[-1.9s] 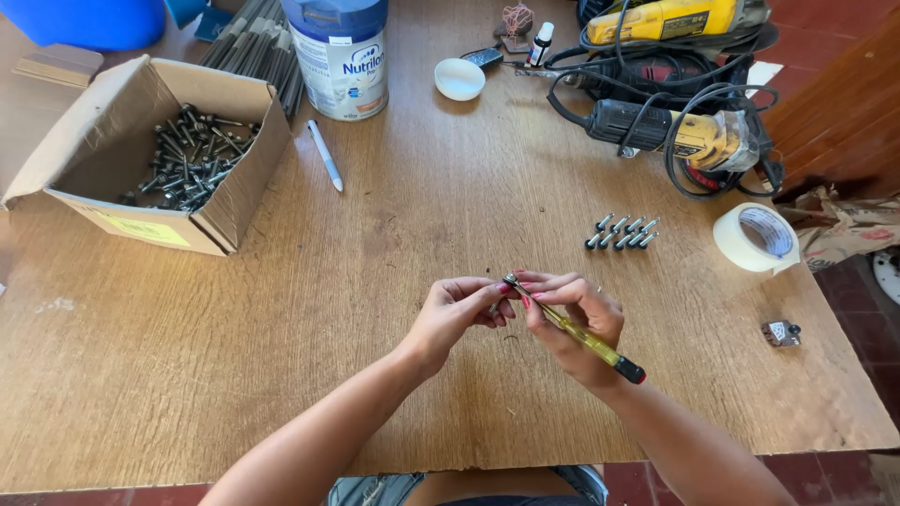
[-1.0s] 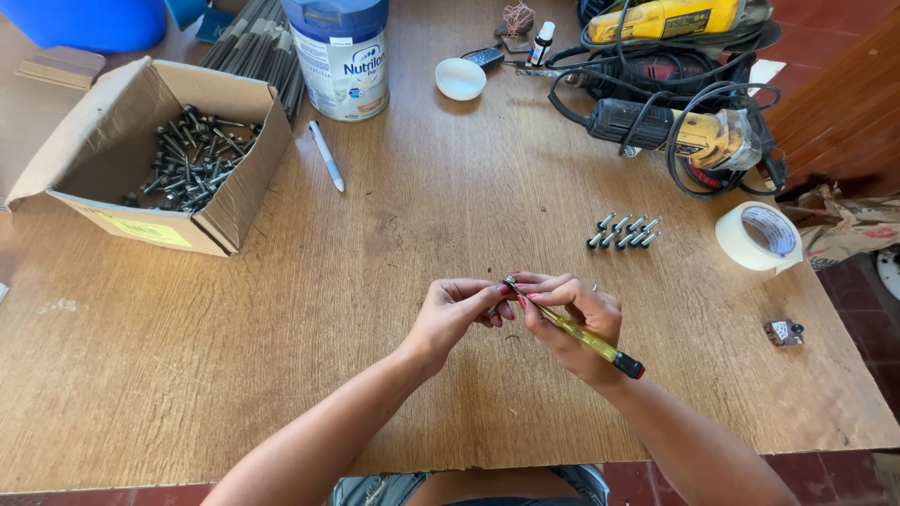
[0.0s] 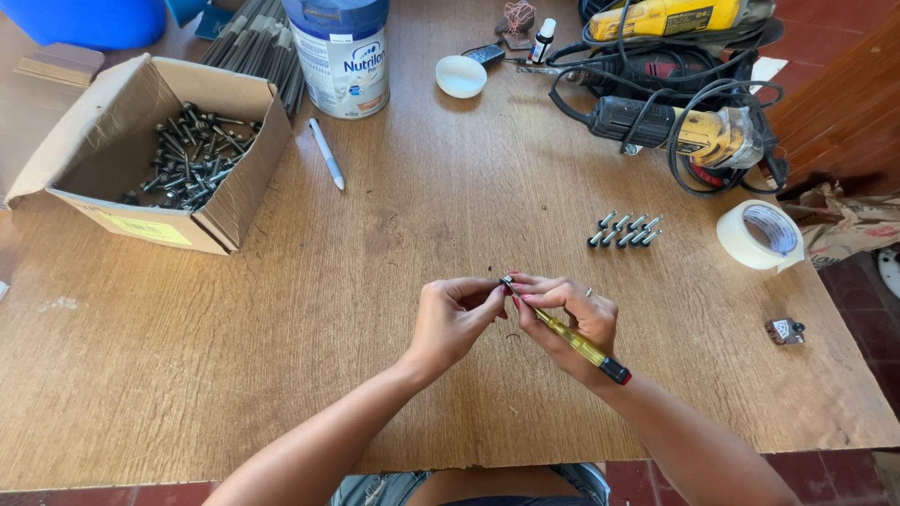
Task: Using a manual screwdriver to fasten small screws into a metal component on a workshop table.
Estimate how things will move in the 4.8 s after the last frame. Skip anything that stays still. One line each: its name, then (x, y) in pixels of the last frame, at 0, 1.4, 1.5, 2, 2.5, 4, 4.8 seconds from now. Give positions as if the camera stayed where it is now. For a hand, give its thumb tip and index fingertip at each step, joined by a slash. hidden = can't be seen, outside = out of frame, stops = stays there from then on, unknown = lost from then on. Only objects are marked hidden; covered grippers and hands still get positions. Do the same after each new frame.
left hand: (505, 292)/(512, 287) (508, 293)/(520, 303) (504, 287)/(520, 299) (504, 286)/(514, 293) (504, 290)/(512, 287) (502, 296)/(504, 298) (504, 290)/(512, 300)

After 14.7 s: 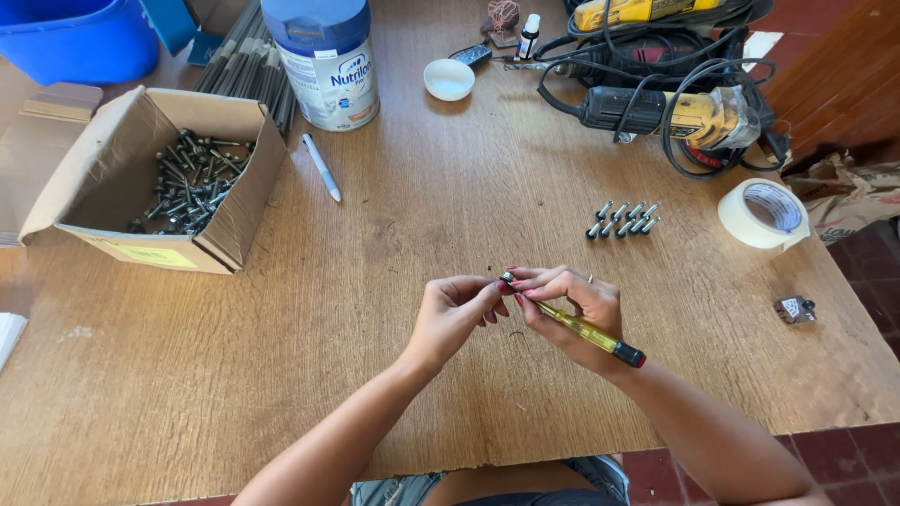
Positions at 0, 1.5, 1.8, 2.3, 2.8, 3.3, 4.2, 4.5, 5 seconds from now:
left hand: (501, 288)/(508, 289) (502, 285)/(501, 329) (505, 293)/(488, 296) (501, 290)/(484, 306) (499, 291)/(493, 302) (503, 279)/(516, 307) (500, 278)/(507, 308) (505, 293)/(492, 301) (500, 285)/(514, 309)

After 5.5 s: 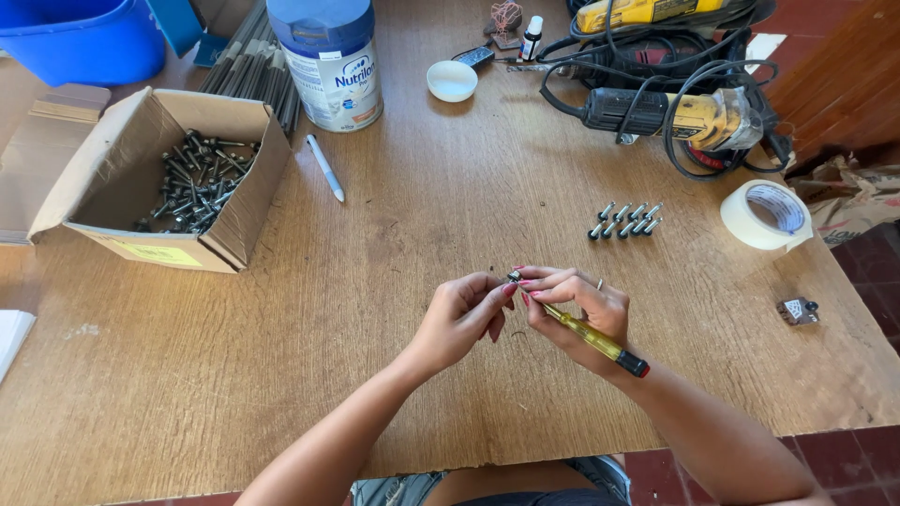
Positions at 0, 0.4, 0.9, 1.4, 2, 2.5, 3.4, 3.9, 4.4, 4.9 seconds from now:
left hand: (508, 288)/(515, 305) (502, 278)/(517, 304) (505, 280)/(518, 309) (513, 289)/(523, 304) (518, 296)/(522, 307) (521, 303)/(512, 304) (516, 298)/(516, 301) (519, 303)/(513, 305) (519, 295)/(521, 300) (514, 291)/(527, 303)

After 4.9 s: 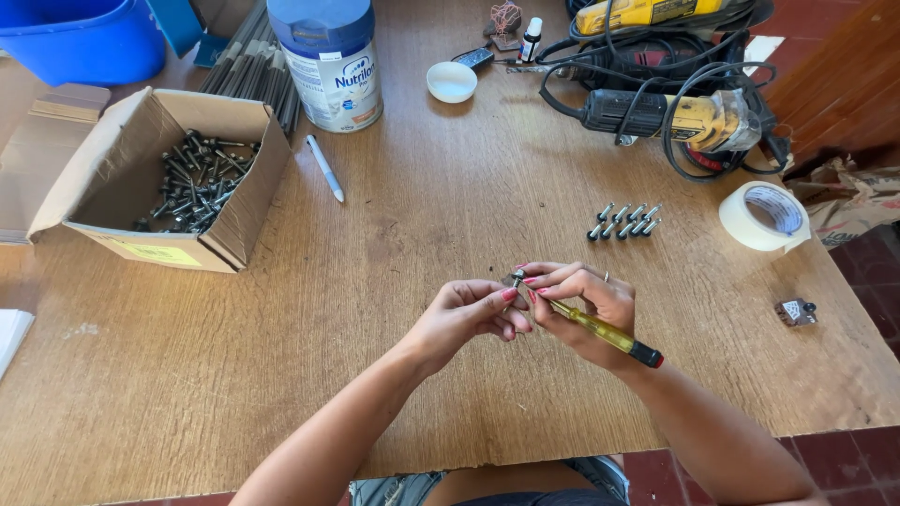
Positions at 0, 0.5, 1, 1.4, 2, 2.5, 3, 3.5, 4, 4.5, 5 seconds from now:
yellow-handled screwdriver: (595, 325) (590, 328) (589, 329) (600, 325) (567, 311) (625, 309) (628, 321) (586, 298) (621, 234) (594, 254) (535, 367)
metal screw with black washer: (515, 284) (512, 284) (512, 286) (515, 289) (507, 275) (453, 229) hidden hidden hidden hidden hidden
metal screw with black washer: (595, 232) (595, 232) (595, 232) (595, 232) (595, 232) (595, 232) (595, 232) (595, 232) (595, 232) (583, 227) (495, 297)
left hand: (515, 292)/(528, 304) (518, 296)/(518, 300) (520, 305)/(514, 306) (512, 292)/(527, 306) (503, 285)/(514, 286) (453, 246)/(458, 232) (196, 182)/(191, 187) (369, 206)/(370, 215) (472, 271)/(472, 267) (479, 281)/(478, 279) (485, 298)/(496, 306)
right hand: (526, 294)/(539, 300) (522, 296)/(535, 303) (523, 298)/(535, 305) (528, 297)/(543, 302) (533, 281)/(512, 257) (588, 264)/(560, 247) (591, 272)/(557, 263) (552, 260)/(545, 254) (607, 215)/(606, 205) (580, 230)/(578, 228) (499, 334)/(492, 325)

